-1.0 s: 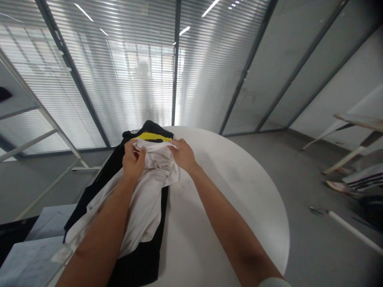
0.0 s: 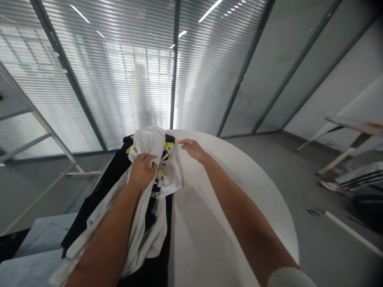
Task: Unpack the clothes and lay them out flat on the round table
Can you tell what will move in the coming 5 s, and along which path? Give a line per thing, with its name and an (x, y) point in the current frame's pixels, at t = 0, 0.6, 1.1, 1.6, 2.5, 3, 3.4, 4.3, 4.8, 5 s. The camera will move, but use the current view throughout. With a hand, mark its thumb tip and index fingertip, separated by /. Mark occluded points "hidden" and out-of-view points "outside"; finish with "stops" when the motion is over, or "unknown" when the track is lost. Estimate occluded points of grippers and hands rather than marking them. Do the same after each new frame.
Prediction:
white T-shirt: (142, 195) (128, 199) (128, 199) (128, 199) (128, 199) (128, 199) (128, 199) (128, 199) (135, 210) (131, 208)
left hand: (153, 163)/(157, 158) (205, 195)/(205, 180) (204, 199)/(201, 183) stops
right hand: (183, 148)/(179, 144) (214, 191)/(212, 176) (209, 198)/(208, 182) (211, 196)/(208, 182) stops

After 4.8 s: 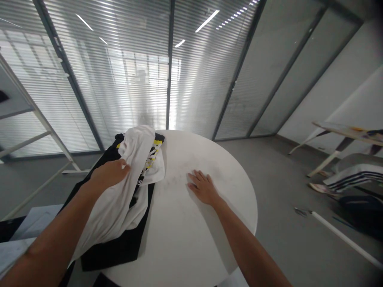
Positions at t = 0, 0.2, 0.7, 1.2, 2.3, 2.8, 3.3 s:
white T-shirt: (120, 194) (118, 194) (128, 195) (143, 174) (181, 175) (176, 193) (167, 204)
left hand: (128, 167)/(125, 169) (118, 178)/(106, 183) (136, 178)/(133, 182) (176, 166)/(177, 169) (173, 186)/(176, 181) (128, 193)/(142, 193) (131, 183)/(134, 186)
right hand: (190, 184)/(189, 175) (190, 184)/(189, 175) (190, 184)/(189, 175) (194, 181)/(189, 177) (222, 177)/(222, 179) (229, 179)/(228, 182) (211, 180)/(212, 188)

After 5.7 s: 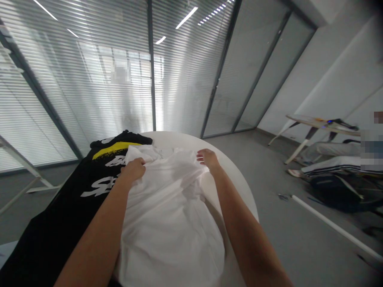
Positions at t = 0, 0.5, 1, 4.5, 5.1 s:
left hand: (143, 168)/(144, 164) (141, 167)/(138, 166) (115, 152)/(114, 155) (116, 158)/(109, 153) (117, 156)/(116, 147)
right hand: (199, 152)/(196, 153) (179, 171)/(182, 162) (187, 170)/(187, 161) (178, 173)/(176, 168) (178, 173)/(176, 168)

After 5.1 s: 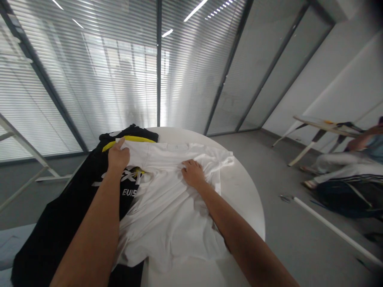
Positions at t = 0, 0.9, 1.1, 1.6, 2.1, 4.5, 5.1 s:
white T-shirt: (172, 201) (173, 200) (173, 200) (174, 201) (173, 200) (180, 200) (182, 201)
right hand: (184, 169)/(182, 163) (184, 169)/(182, 163) (184, 169)/(182, 164) (184, 169)/(182, 164) (187, 166)/(185, 161) (237, 150)/(236, 147) (214, 149)/(209, 138)

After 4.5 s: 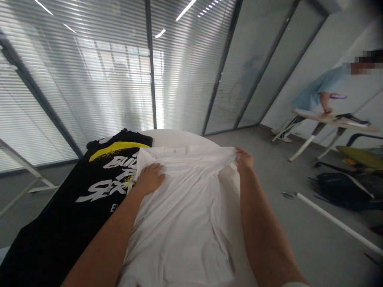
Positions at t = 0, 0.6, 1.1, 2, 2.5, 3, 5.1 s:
left hand: (164, 174)/(163, 166) (164, 175)/(163, 166) (164, 175)/(163, 166) (164, 175)/(164, 166) (163, 175)/(164, 166) (164, 173)/(164, 167) (145, 160)/(147, 156)
right hand: (237, 150)/(235, 147) (211, 151)/(206, 140) (212, 151)/(207, 141) (209, 161)/(201, 152) (201, 157)/(201, 154) (199, 163)/(194, 157) (204, 155)/(203, 153)

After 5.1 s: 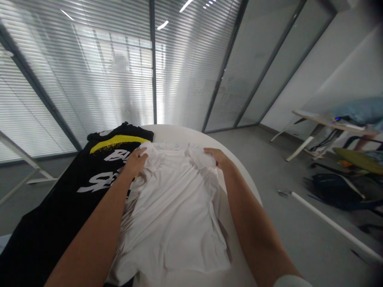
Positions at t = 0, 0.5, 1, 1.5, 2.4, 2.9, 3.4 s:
white T-shirt: (174, 206) (172, 207) (170, 211) (170, 211) (171, 212) (170, 212) (165, 207)
left hand: (146, 154)/(147, 150) (147, 149)/(152, 148) (163, 152)/(163, 159) (154, 153)/(157, 153) (161, 156)/(160, 152) (156, 158)/(158, 151) (153, 136)/(155, 126)
right hand: (204, 151)/(203, 149) (189, 153)/(179, 139) (171, 170)/(162, 167) (169, 173)/(159, 166) (169, 180)/(165, 176) (175, 185)/(171, 185) (166, 166)/(159, 164)

